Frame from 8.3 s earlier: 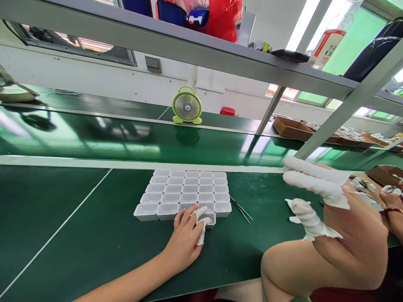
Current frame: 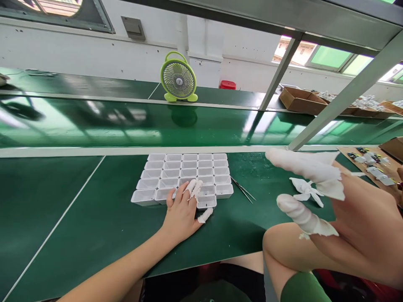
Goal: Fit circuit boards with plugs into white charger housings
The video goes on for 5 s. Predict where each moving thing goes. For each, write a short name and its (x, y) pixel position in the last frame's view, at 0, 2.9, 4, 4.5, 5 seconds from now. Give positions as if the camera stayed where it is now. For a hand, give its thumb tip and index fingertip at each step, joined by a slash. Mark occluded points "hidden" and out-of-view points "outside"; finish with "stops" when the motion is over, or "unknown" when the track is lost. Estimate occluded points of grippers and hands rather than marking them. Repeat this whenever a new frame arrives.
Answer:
white charger housing: hidden (233, 266) (205, 224) (202, 224) (216, 261)
left hand: (207, 206)/(198, 199) (204, 221)/(214, 209) (210, 232)/(215, 207) (207, 229)/(210, 207) (210, 260)/(227, 230)
right hand: (289, 197)/(269, 160) (230, 236)/(239, 277) (264, 249)/(228, 271) (271, 190)/(256, 164) unknown

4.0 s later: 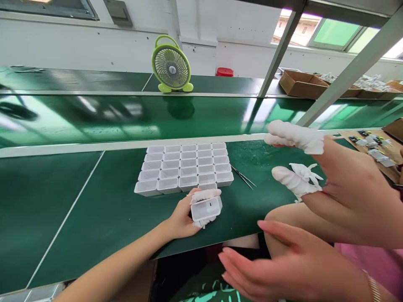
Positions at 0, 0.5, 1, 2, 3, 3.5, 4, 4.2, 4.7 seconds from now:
white charger housing: (207, 208) (203, 208) (218, 240) (240, 204) (228, 189) stops
left hand: (212, 217)/(216, 193) (209, 214)/(211, 194) (213, 241)/(228, 213) (218, 219)/(224, 195) (205, 199)/(210, 196) (203, 199)/(209, 198) (205, 197)/(209, 187) (202, 195)/(204, 183) (205, 195)/(208, 181)
right hand: (262, 223)/(229, 246) (269, 170)/(254, 146) unknown

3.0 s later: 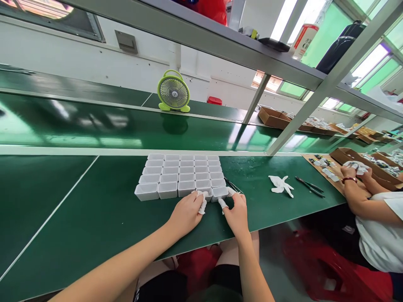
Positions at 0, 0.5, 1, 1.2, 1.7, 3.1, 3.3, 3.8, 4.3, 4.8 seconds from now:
white charger housing: (220, 194) (219, 194) (219, 193) (219, 193) (219, 193) (221, 193) (222, 194) (225, 198) stops
left hand: (199, 203)/(204, 201) (197, 203)/(203, 203) (201, 200)/(205, 190) (198, 198)/(202, 186) (200, 199)/(205, 185) (196, 201)/(205, 194) (196, 201)/(205, 197) (198, 201)/(208, 193) stops

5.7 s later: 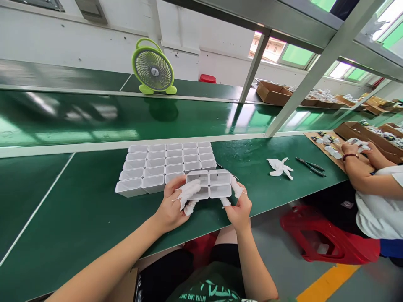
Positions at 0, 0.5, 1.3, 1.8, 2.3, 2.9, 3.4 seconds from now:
white charger housing: (220, 191) (221, 192) (221, 192) (218, 186) (214, 184) stops
bunch of white charger housings: (205, 183) (205, 183) (206, 183) (204, 180) (201, 179) stops
right hand: (225, 193)/(230, 179) (224, 194)/(230, 181) (224, 194)/(228, 181) (221, 192)/(222, 177) (218, 191)/(216, 179) (219, 189)/(214, 181) (219, 189)/(215, 185)

